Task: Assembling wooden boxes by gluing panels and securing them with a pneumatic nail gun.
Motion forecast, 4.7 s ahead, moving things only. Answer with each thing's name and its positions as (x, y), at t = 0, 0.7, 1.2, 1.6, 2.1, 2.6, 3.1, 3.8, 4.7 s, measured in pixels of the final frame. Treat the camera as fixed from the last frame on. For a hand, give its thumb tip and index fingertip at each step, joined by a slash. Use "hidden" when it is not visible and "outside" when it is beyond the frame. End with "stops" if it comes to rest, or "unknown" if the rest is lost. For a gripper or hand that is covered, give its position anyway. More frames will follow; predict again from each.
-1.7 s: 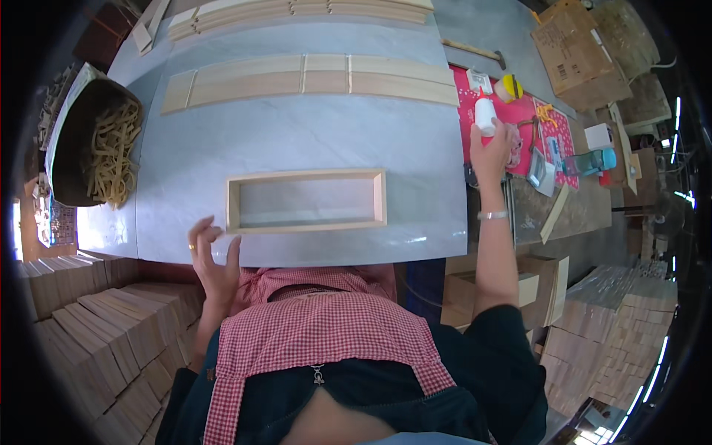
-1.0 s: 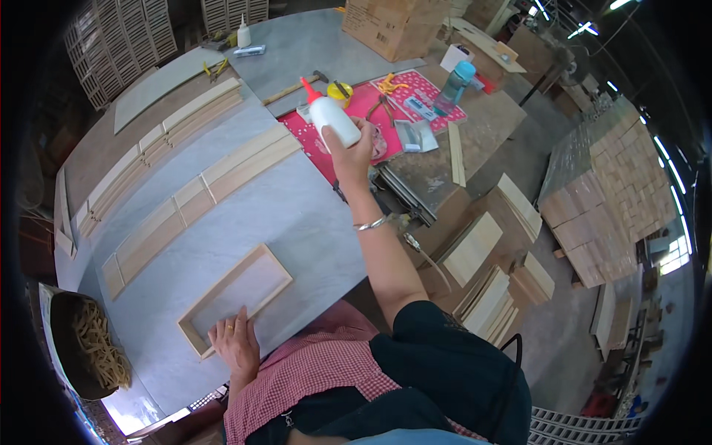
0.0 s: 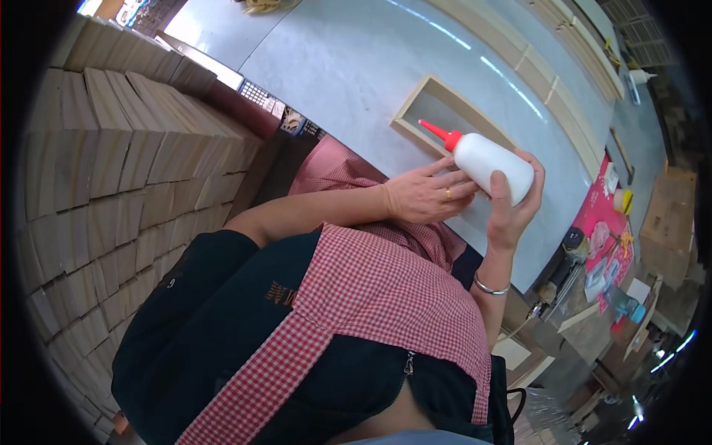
white glue bottle with red nozzle: (489, 165) (472, 140) (488, 115) (522, 150) (556, 202) (566, 230) (547, 262) (464, 161) (541, 258)
rectangular wooden box frame: (451, 120) (456, 136) (460, 141) (464, 140) (469, 146) (469, 145) (470, 145) (474, 133) (470, 147)
left hand: (452, 207)/(465, 199) (451, 210)/(457, 206) (451, 212)/(459, 206) (450, 209)/(460, 203) (448, 207)/(448, 200) unknown
right hand: (494, 176)/(518, 156) (466, 151)/(499, 126) (482, 121)/(518, 108) (518, 151)/(548, 144) (556, 204)/(578, 204) (566, 231)/(587, 234) (550, 265)/(571, 261) (465, 166)/(495, 154) (546, 259)/(562, 256)

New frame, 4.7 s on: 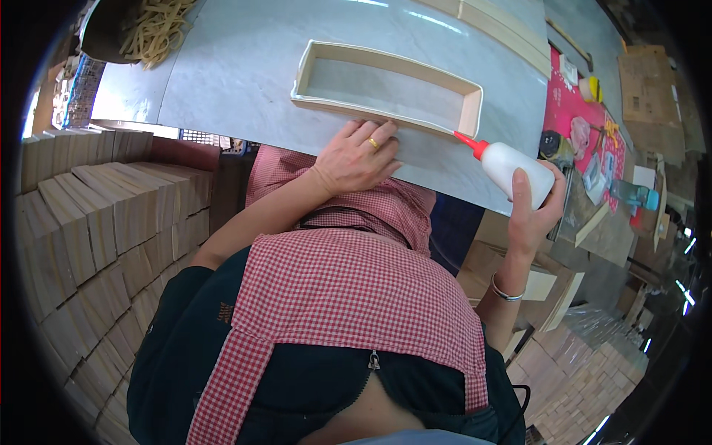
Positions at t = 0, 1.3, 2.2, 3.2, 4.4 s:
white glue bottle with red nozzle: (514, 172) (568, 104) stops
rectangular wooden box frame: (388, 90) (383, 98) (383, 98) (383, 98) (365, 120)
thin wooden panel: hidden hidden (589, 280) (392, 74) (376, 86)
left hand: (395, 161)/(394, 144) (361, 155)/(371, 137) (375, 161)/(387, 142) (287, 108)/(280, 93) (297, 106)/(291, 100)
right hand: (519, 172)/(538, 161) (577, 256)/(574, 274) (560, 262)/(569, 284) (467, 134)/(461, 70) (446, 128)/(437, 79)

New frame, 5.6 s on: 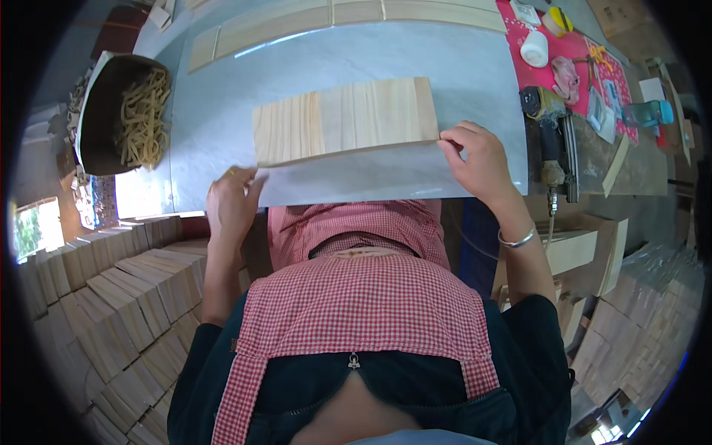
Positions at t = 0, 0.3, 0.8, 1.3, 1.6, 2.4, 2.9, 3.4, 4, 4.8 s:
thin wooden panel: (345, 118) (342, 119) (332, 121) (329, 122) (326, 122) (334, 117) (334, 116) (334, 119) (344, 114) (349, 116)
yellow pneumatic nail gun: (550, 129) (550, 129) (550, 129) (550, 129) (550, 129) (550, 129) (550, 129) (546, 119) (570, 129) (508, 154)
left hand: (260, 181)/(252, 176) (382, 156)/(363, 131) (405, 146)/(390, 119) (406, 145)/(391, 121) (406, 144)/(391, 120) (406, 141)/(386, 115) (407, 140)/(388, 117) (410, 134)/(392, 115) (421, 132)/(413, 99) (423, 131)/(416, 99)
right hand: (447, 138)/(447, 134) (435, 99)/(439, 91) (424, 95)/(427, 91) (424, 97)/(428, 92) (425, 96)/(427, 90) (436, 145)/(437, 141) (437, 141)/(444, 151) (528, 135)/(548, 118) (556, 144)/(569, 143) (497, 177)/(503, 179)

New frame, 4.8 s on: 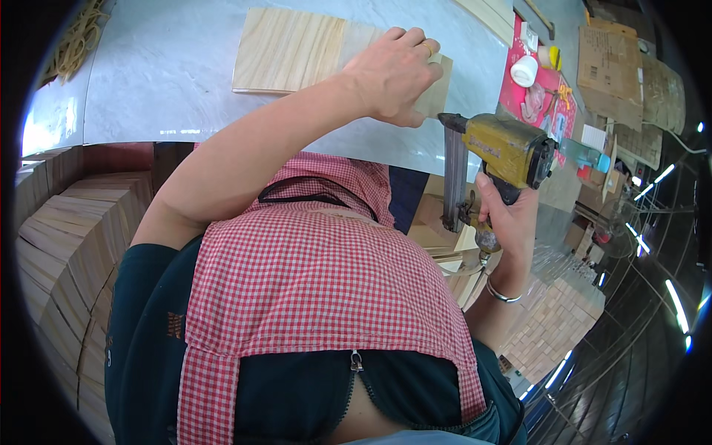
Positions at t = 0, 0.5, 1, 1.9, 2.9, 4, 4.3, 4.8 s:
rectangular wooden box frame: hidden hidden hidden hidden hidden (341, 66) (347, 63) (324, 61)
thin wooden panel: (339, 56) (341, 56) (342, 58) (360, 63) (382, 55) (404, 45) (403, 44) (360, 28)
yellow pneumatic nail gun: (496, 158) (503, 139) (514, 122) (517, 117) (491, 133) (452, 117) (457, 109) (431, 70)
left hand: (418, 102)/(423, 70) (419, 104)/(422, 73) (417, 104)/(421, 74) (330, 85)/(347, 38) (329, 71)/(331, 43) (345, 82)/(346, 39) (347, 83)/(354, 33) (263, 92)/(255, 33)
right hand: (484, 174)/(485, 176) (485, 155)/(488, 161) (501, 135)/(501, 145) (499, 128)/(500, 143) (474, 153)/(477, 158) (429, 153)/(438, 132) (439, 147)/(449, 126) (417, 103)/(432, 96)

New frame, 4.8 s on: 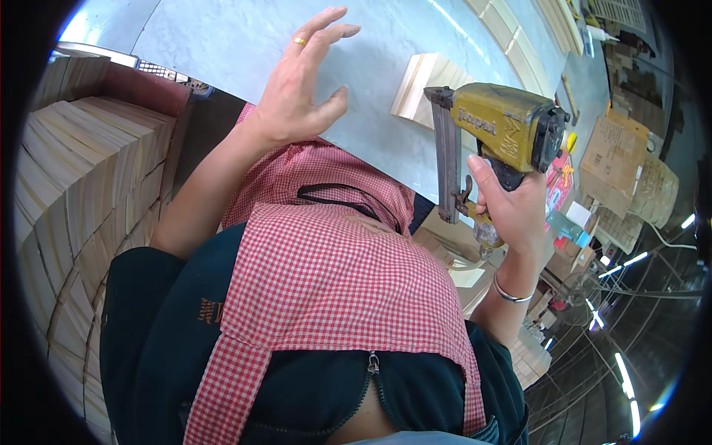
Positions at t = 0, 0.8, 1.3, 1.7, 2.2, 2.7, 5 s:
rectangular wooden box frame: (409, 89) (401, 86) (396, 78) (393, 72) (395, 72) (446, 83) hidden
thin wooden panel: (451, 76) (440, 103) (459, 108) (472, 125) (469, 127) (439, 56) hidden
yellow pneumatic nail gun: (494, 136) (512, 102) (536, 125) (537, 145) (535, 140) (540, 208) hidden
grooved foldable wooden strip: (510, 53) (510, 53) (510, 53) (510, 53) (510, 53) (510, 53) outside
left hand: (338, 90)/(362, 34) (405, 118)/(387, 77) (427, 126)/(424, 81) (439, 135)/(456, 103) (440, 132)/(458, 105) (418, 45)/(411, 36) unknown
right hand: (474, 158)/(483, 154) (494, 123)/(499, 122) (518, 143)/(518, 145) (521, 156)/(521, 159) (517, 156)/(516, 162) (519, 211)/(530, 206) (501, 82)/(512, 70)

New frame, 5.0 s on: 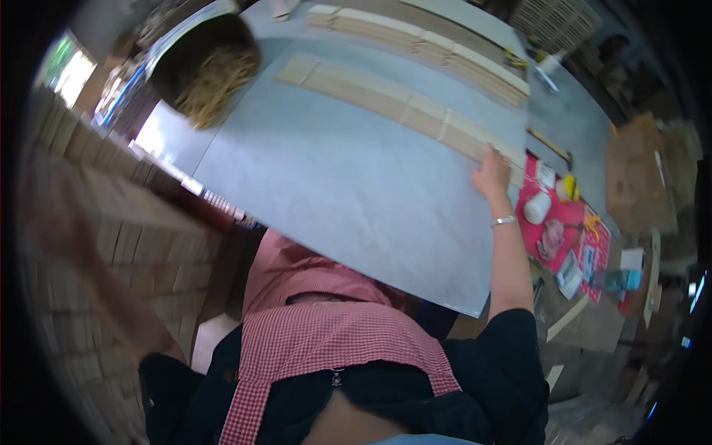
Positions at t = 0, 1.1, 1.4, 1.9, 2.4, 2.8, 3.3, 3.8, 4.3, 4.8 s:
grooved foldable wooden strip: (403, 112) (403, 141) (388, 145) (347, 199) (340, 200) (334, 200) (321, 194) (303, 190) (371, 186) (356, 199)
right hand: (484, 169)/(489, 153) (502, 223)/(504, 217) (442, 223)/(441, 212) (352, 226)/(360, 221) (353, 221)/(362, 219) (345, 221)/(347, 209) (318, 214)/(295, 200) (244, 115)/(235, 111) (248, 112)/(249, 111) (329, 132)/(332, 136)

